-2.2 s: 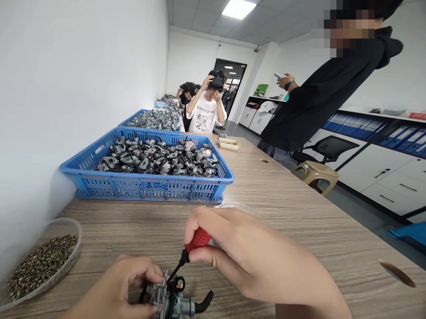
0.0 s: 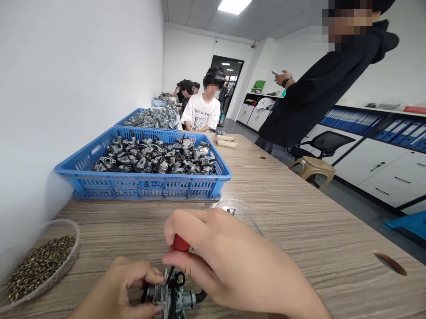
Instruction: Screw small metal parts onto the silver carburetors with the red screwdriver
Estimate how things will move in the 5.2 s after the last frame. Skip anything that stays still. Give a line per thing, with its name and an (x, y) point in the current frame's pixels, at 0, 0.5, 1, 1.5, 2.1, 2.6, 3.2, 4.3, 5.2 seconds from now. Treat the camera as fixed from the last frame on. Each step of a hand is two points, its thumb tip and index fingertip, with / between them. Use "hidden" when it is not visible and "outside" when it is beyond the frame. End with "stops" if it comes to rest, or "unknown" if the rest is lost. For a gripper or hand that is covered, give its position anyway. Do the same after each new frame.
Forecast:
red-handled screwdriver: (180, 245) (184, 246) (181, 253) (182, 254) (182, 258) (190, 251) (307, 212) (326, 223) (296, 240)
left hand: (156, 310)/(162, 296) (156, 309)/(160, 296) (153, 305)/(160, 293) (158, 313)/(159, 297) (154, 310)/(161, 295) (156, 309)/(166, 292) (161, 313)/(160, 287) (150, 300)/(144, 294) (110, 249)/(106, 267)
right hand: (168, 255)/(175, 253) (170, 255)/(185, 252) (177, 260)/(188, 264) (177, 265)/(183, 268) (197, 266)/(188, 269) (194, 256)/(191, 258) (281, 211)/(279, 208) (290, 215)/(264, 179) (262, 233)/(264, 238)

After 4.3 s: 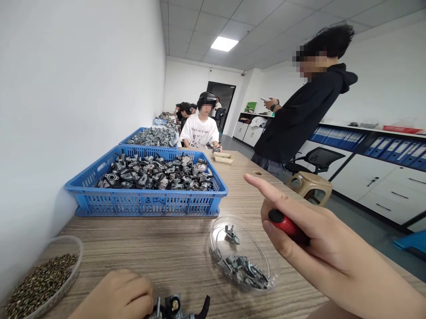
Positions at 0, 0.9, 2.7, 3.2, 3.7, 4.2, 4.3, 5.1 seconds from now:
red-handled screwdriver: (290, 228) (271, 242) hidden (299, 219) (252, 193) (214, 172) (214, 172) (208, 168)
silver carburetor with black hose: (172, 311) (172, 311) (246, 211) (289, 225) (281, 221) (276, 220) (274, 220) (262, 216)
left hand: (152, 313)/(144, 312) (114, 263)/(111, 279) unknown
right hand: (267, 223)/(246, 194) (246, 238)/(247, 243) (240, 207)/(245, 203) (281, 213)/(294, 221) (288, 202)/(293, 200) (211, 176)/(213, 171) unknown

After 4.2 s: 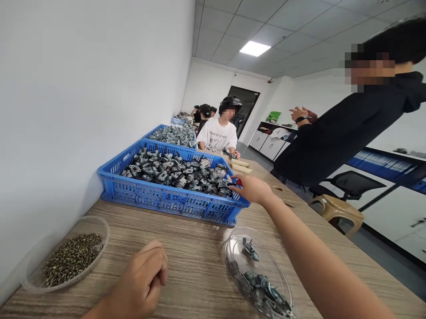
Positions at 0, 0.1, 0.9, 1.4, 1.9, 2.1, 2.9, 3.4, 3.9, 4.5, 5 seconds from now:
red-handled screwdriver: (238, 183) (238, 182) (238, 178) (201, 264) (263, 255) (257, 264) (262, 263) (222, 270) (204, 273) (203, 274) (207, 265)
silver carburetor with black hose: hidden hidden (216, 185) (174, 286) (170, 267) (167, 264) (175, 273) (173, 282) (173, 279) (173, 278) (178, 268)
small metal valve part: hidden hidden hidden hidden hidden hidden (249, 257) (207, 268) (192, 269) (192, 270) (196, 260)
left hand: (156, 271)/(160, 285) (155, 269)/(159, 286) (158, 267)/(165, 260) (181, 308)/(187, 258) (177, 280)/(181, 252) (175, 272)/(177, 248) (166, 299)/(175, 261) (169, 295)/(177, 264) (171, 288)/(173, 253) (162, 296)/(175, 256) (173, 282)/(180, 251)

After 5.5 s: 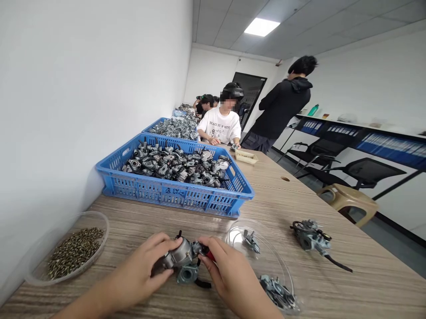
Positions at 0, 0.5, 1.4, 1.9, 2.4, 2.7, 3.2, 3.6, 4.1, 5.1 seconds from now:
red-handled screwdriver: (209, 254) (208, 254) (206, 256) (205, 257) (205, 264) (208, 267) (216, 272) (218, 264) (213, 269) (210, 262)
silver carburetor with black hose: (182, 260) (183, 264) (174, 277) (172, 274) (173, 270) (175, 271) (178, 273) (178, 283) (181, 292) (183, 289)
small metal valve part: (198, 248) (198, 249) (196, 252) (193, 252) (193, 262) (196, 266) (200, 272) (198, 267) (193, 273) (190, 262)
left hand: (167, 269)/(184, 243) (171, 271)/(182, 249) (168, 246)/(163, 259) (147, 259)/(164, 241) (167, 302)/(166, 258) (170, 295)/(167, 262) (176, 300)/(181, 257) (178, 318)/(191, 258) outside/(193, 271) (177, 318)/(195, 262)
right hand: (203, 255)/(195, 244) (203, 254)/(196, 243) (201, 257)/(193, 246) (200, 258)/(192, 249) (199, 267)/(189, 256) (202, 276)/(192, 267) (210, 286)/(199, 269) (205, 271)/(198, 260) (200, 275)/(193, 268) (199, 260)/(193, 260)

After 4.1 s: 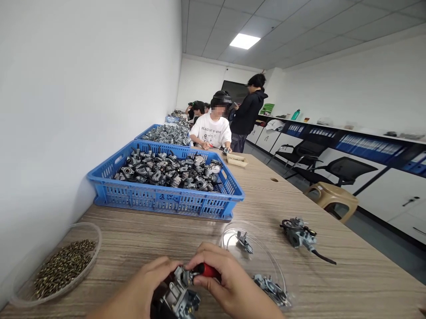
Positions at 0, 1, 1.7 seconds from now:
small metal valve part: (187, 276) (184, 266) (186, 266)
left hand: outside/(188, 275) outside/(189, 265) outside/(183, 260)
right hand: (194, 278)/(188, 271) (193, 263)/(187, 264) (194, 263)/(187, 263)

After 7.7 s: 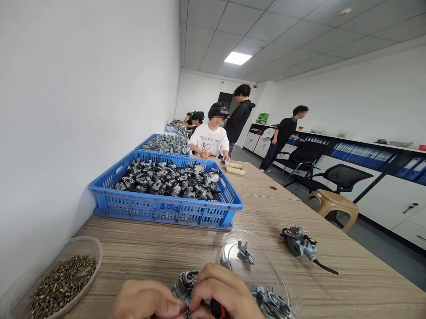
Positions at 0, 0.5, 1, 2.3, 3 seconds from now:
red-handled screwdriver: (219, 310) (255, 294) (209, 280) (214, 285) (214, 293)
small metal valve part: (187, 311) (188, 280) (185, 280) (186, 277) (186, 276)
right hand: (189, 318)/(191, 310) (226, 283)/(226, 285) (198, 277)/(194, 277) (197, 282)/(189, 282) (195, 284)/(189, 286)

